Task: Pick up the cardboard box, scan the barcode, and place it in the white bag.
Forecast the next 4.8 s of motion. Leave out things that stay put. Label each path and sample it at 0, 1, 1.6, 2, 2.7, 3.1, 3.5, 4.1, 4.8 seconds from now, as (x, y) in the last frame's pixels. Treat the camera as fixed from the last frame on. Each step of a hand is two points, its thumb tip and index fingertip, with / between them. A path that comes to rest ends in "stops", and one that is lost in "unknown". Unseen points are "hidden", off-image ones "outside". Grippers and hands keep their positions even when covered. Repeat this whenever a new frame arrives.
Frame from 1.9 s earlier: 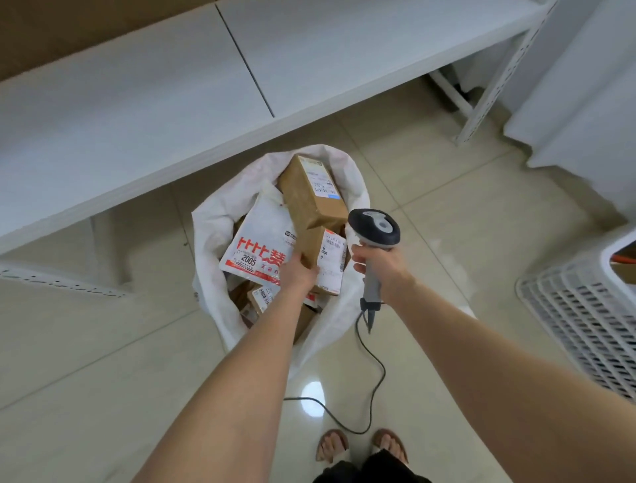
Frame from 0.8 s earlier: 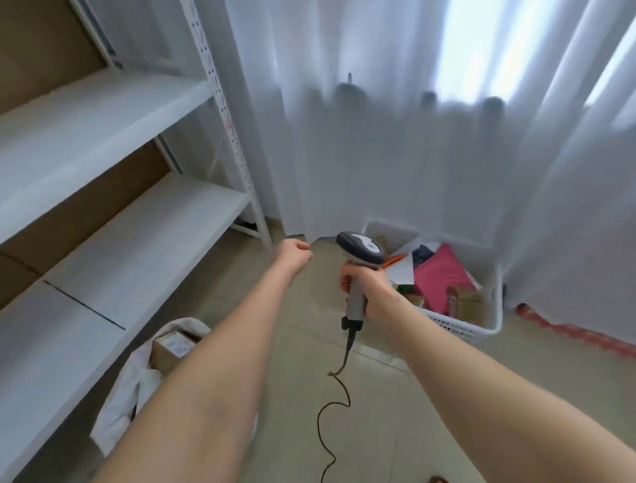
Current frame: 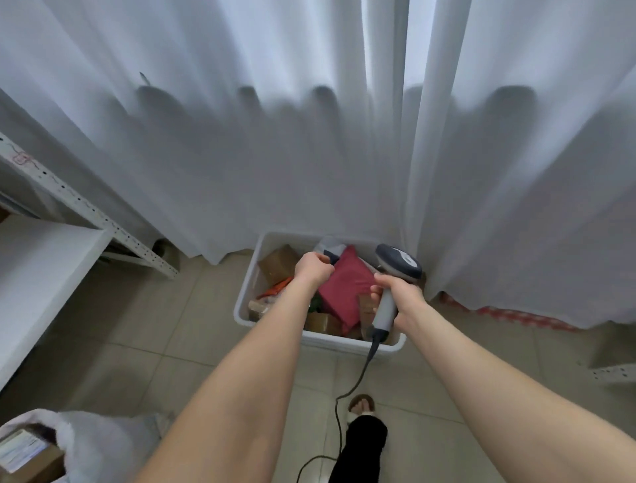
corded barcode scanner: (393, 283) (387, 297) (377, 227) (364, 163) (364, 109) (330, 94) (320, 86) (316, 87) (300, 107)
wrinkled taped cardboard box: (369, 315) (370, 298) (346, 234) (324, 163) (296, 114) (267, 100) (249, 84) (259, 99) (234, 121)
left hand: (332, 268)/(329, 261) (371, 296)/(370, 301) (329, 206)/(344, 227) (308, 164)/(317, 164) (283, 99)/(276, 125) (231, 108)/(216, 101) (229, 88)/(250, 108) (254, 121)/(245, 119) (231, 138)/(204, 128)
right hand: (372, 278)/(373, 281) (374, 291)/(376, 297) (356, 222)/(365, 230) (343, 151)/(344, 164) (342, 107)/(344, 101) (298, 94)/(302, 90) (291, 81)/(301, 76) (291, 107)/(291, 92) (279, 118)/(281, 123)

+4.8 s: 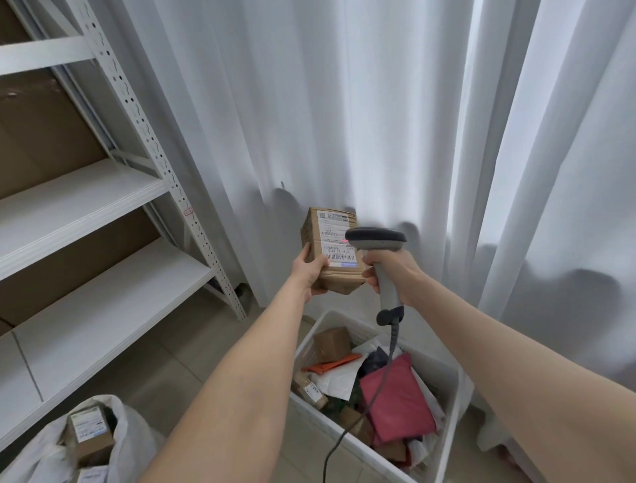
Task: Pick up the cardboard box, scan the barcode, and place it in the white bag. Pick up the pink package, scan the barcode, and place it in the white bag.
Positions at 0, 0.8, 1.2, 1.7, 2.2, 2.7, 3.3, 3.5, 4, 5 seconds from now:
corded barcode scanner: (382, 259) (366, 250) (329, 263) (199, 363) (1, 478) outside outside outside outside outside
wrinkled taped cardboard box: (333, 249) (323, 250) (279, 261) (128, 385) outside outside outside outside outside outside
white woven bag: (79, 446) (79, 446) (79, 446) (79, 446) (79, 446) (79, 446) (79, 446) (79, 446) outside outside
left hand: (327, 260)/(311, 244) (314, 261)/(302, 246) (271, 275)/(258, 265) (124, 402)/(107, 392) outside outside outside outside outside outside
right hand: (364, 263)/(365, 265) (348, 252)/(348, 252) (308, 267)/(317, 264) (159, 380)/(180, 364) outside outside outside outside outside outside

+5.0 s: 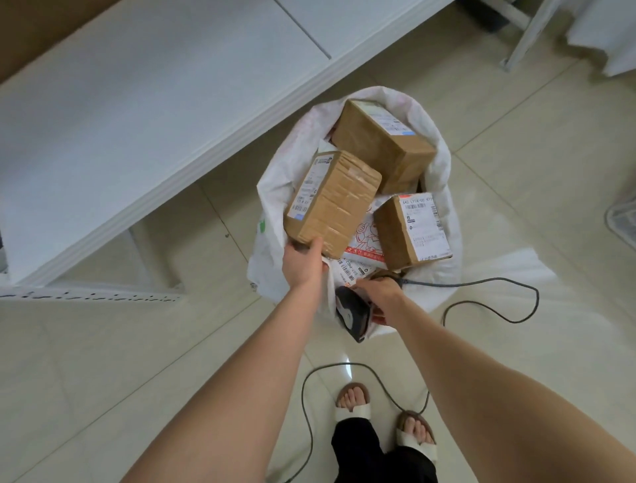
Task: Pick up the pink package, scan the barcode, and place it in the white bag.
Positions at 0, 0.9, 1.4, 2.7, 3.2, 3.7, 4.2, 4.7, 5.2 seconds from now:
corded barcode scanner: (358, 307) (372, 303) (407, 238) (344, 204) (300, 227) (304, 220) (303, 227) (463, 191) (451, 211)
wrinkled taped cardboard box: (333, 202) (350, 204) (350, 204) (315, 255) (305, 251) (283, 257) (287, 266) (331, 246) (331, 246)
white woven bag: (356, 214) (358, 210) (370, 210) (357, 215) (351, 216) (347, 215) (348, 226) (351, 220) (357, 235)
left hand: (321, 235)/(307, 230) (320, 265)/(315, 265) (421, 226)/(387, 238) (286, 271)/(281, 275) (265, 278)/(237, 266) (252, 281)/(252, 271) (268, 278)/(262, 278) (326, 208)/(303, 199) (290, 209)/(262, 201)
right hand: (355, 283)/(361, 290) (369, 287)/(368, 283) (408, 235)/(439, 194) (343, 232)/(357, 214) (304, 252)/(309, 240) (310, 246)/(317, 228) (306, 253)/(313, 241) (440, 204)/(450, 210) (435, 221)/(441, 226)

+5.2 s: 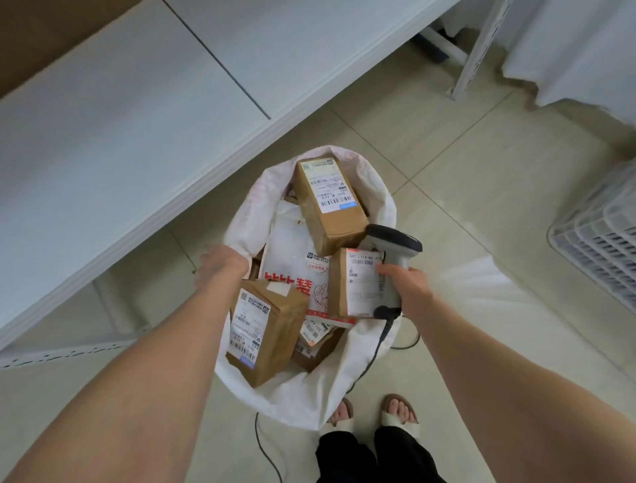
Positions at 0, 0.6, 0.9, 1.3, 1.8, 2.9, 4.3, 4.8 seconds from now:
corded barcode scanner: (393, 259) (427, 222) (446, 203) (441, 213) (408, 218) (357, 243) outside hidden
white woven bag: (308, 284) (289, 287) (298, 302) (301, 302) (313, 299) (305, 292) (257, 242) (257, 242)
left hand: (241, 263)/(214, 255) (156, 235)/(156, 230) (154, 256)/(150, 256) (118, 238)/(126, 239) (183, 253)/(174, 248) (201, 317)/(201, 273) outside outside
right hand: (377, 270)/(385, 273) (393, 244)/(400, 249) (413, 228)/(424, 233) (418, 234)/(429, 234) (388, 242)/(401, 237) (341, 262)/(354, 264) outside unknown

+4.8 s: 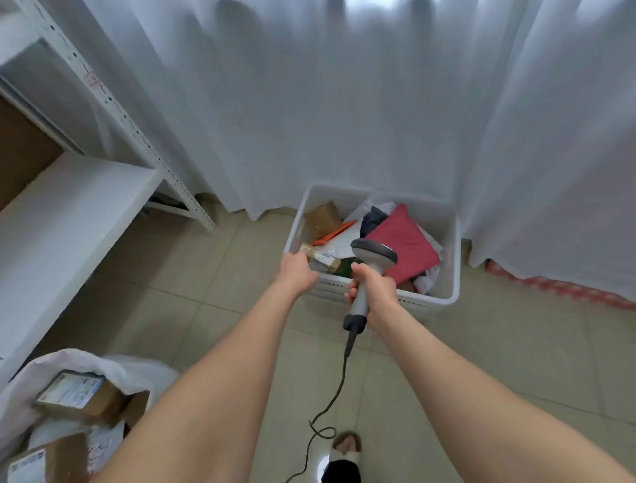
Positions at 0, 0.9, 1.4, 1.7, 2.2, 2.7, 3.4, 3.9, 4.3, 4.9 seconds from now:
corded barcode scanner: (369, 271) (436, 224) (445, 227) (457, 204) (483, 149) (519, 94) outside outside outside outside
pink plastic package: (402, 244) (399, 244) (404, 249) (414, 210) (420, 151) (422, 116) (413, 66) (421, 63) (417, 66) (410, 68)
left hand: (311, 271)/(305, 260) (406, 231)/(389, 207) (413, 233)/(412, 229) (419, 205)/(417, 197) (404, 156)/(418, 144) (394, 86)/(348, 112) (393, 60)/(369, 77) (394, 60)/(367, 73) (389, 64)/(364, 75) (383, 67)/(354, 77)
right hand: (350, 269)/(354, 275) (425, 222)/(425, 224) (434, 225)/(434, 226) (442, 196)/(443, 204) (441, 146)/(461, 162) (469, 113)/(471, 122) (452, 3)/(455, 5) outside outside outside

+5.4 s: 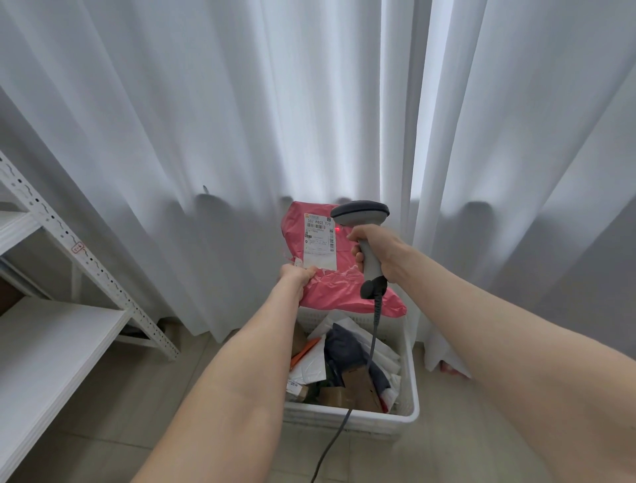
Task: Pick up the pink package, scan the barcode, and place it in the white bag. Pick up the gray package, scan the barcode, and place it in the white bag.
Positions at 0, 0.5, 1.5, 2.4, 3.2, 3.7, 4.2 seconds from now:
corded barcode scanner: (365, 234) (354, 239) (184, 387) outside outside outside (270, 389)
pink plastic package: (337, 259) (330, 262) (138, 420) outside outside outside outside
left hand: (319, 268)/(302, 272) (310, 273)/(294, 275) (117, 466)/(106, 464) outside outside outside (214, 403)/(215, 392)
right hand: (348, 244)/(349, 243) (338, 249)/(340, 247) (163, 410)/(167, 406) outside outside outside (250, 402)/(254, 403)

